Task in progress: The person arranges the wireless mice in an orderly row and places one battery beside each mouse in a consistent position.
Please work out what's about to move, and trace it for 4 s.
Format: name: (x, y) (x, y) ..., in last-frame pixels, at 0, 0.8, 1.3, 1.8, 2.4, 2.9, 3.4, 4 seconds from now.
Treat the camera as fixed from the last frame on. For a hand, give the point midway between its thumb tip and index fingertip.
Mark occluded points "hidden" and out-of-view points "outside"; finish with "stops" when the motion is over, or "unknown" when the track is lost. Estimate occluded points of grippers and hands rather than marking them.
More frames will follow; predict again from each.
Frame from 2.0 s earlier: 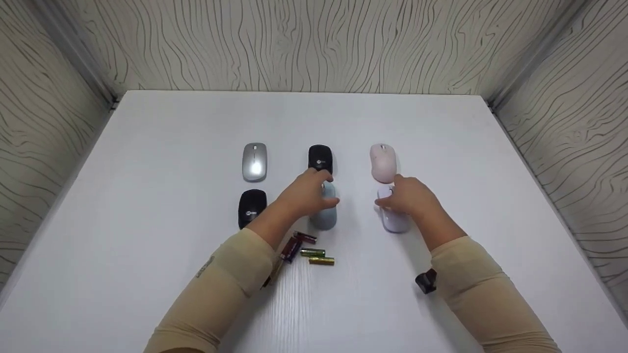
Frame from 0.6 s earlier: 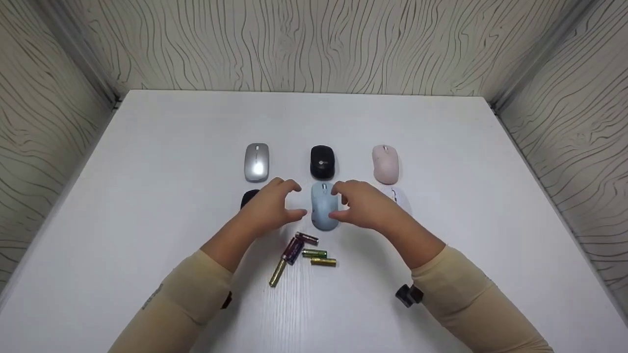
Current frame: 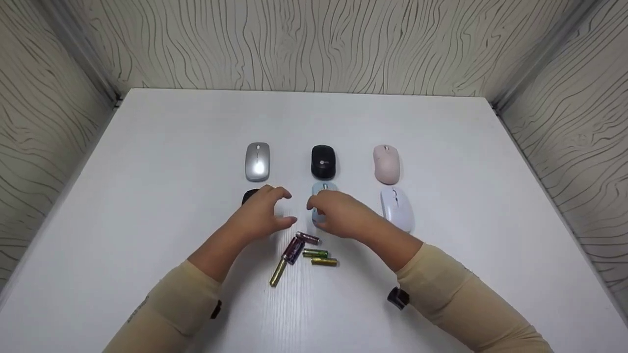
dark red battery: (308, 238) (307, 239) (306, 237) (306, 237) (309, 222) (321, 204) (357, 175) (395, 156)
left hand: (301, 217) (301, 221) (302, 221) (301, 222) (300, 221) (305, 215) (325, 194) (346, 183)
right hand: (319, 227) (311, 245) (312, 245) (313, 243) (316, 231) (328, 213) (363, 185) (401, 167)

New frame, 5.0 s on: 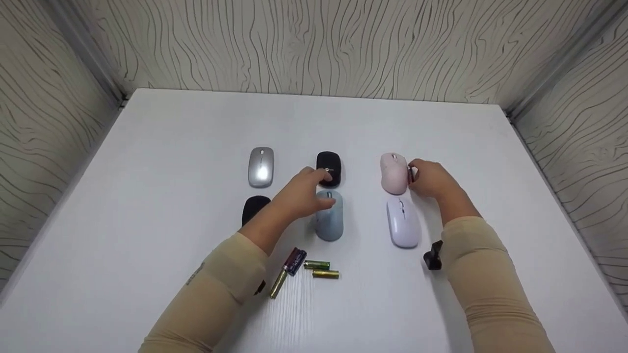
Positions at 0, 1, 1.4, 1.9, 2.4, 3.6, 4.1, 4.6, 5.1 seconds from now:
left hand: (341, 199) (338, 199) (330, 202) (321, 207) (316, 223) (314, 241) stops
right hand: (417, 184) (421, 179) (406, 179) (373, 196) (355, 219) (334, 282) (331, 287) (328, 289) (333, 293)

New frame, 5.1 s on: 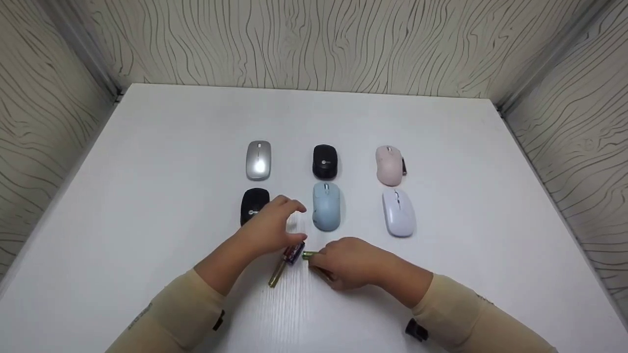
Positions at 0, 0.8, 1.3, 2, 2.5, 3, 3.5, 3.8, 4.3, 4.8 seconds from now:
gold battery: (322, 273) (321, 249) (326, 229) (342, 175) (341, 159) stops
left hand: (313, 232) (314, 231) (313, 223) (317, 192) (319, 181) (319, 181) (317, 181) (316, 181) (311, 184) (308, 198)
right hand: (331, 281) (330, 262) (332, 239) (347, 186) (349, 168) (348, 170) (346, 167) (348, 167) (342, 176) (333, 199)

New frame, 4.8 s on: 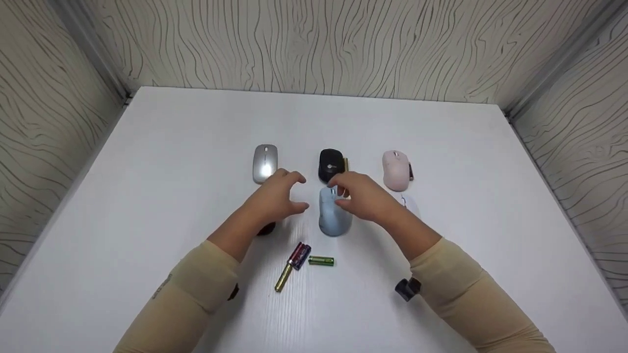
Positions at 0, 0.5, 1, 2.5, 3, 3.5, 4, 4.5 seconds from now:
left hand: (315, 202) (315, 216) (314, 220) stops
right hand: (340, 204) (334, 231) (331, 257) (327, 284) (328, 279) (333, 279) stops

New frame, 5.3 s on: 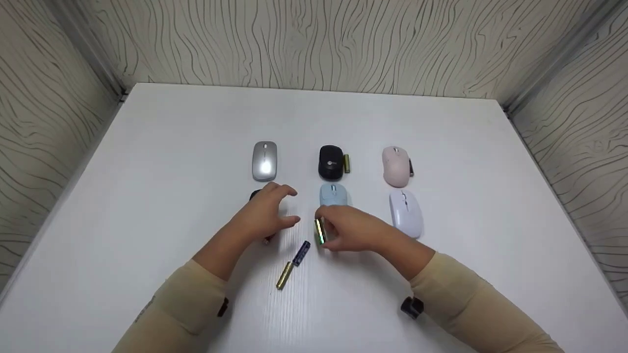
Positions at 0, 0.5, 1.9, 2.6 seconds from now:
green and gold battery: (320, 231) (299, 185) (279, 162) (279, 164)
left hand: (306, 215) (290, 197) (269, 184) (274, 190)
right hand: (327, 242) (305, 196) (286, 170) (297, 171)

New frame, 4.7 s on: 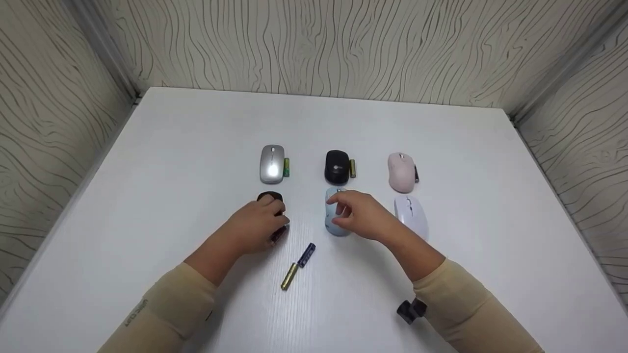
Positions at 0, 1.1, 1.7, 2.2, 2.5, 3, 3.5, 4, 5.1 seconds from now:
dark red battery: (280, 234) (291, 216) (286, 208) (286, 210) (287, 212) (286, 212) (286, 215) stops
left hand: (286, 239) (296, 227) (292, 221) (291, 222) (291, 223) (289, 221) (304, 221) (302, 226) (303, 229)
right hand: (337, 222) (336, 222) (334, 219) (334, 221) (334, 222) (331, 225) (327, 234) (320, 254) (321, 257)

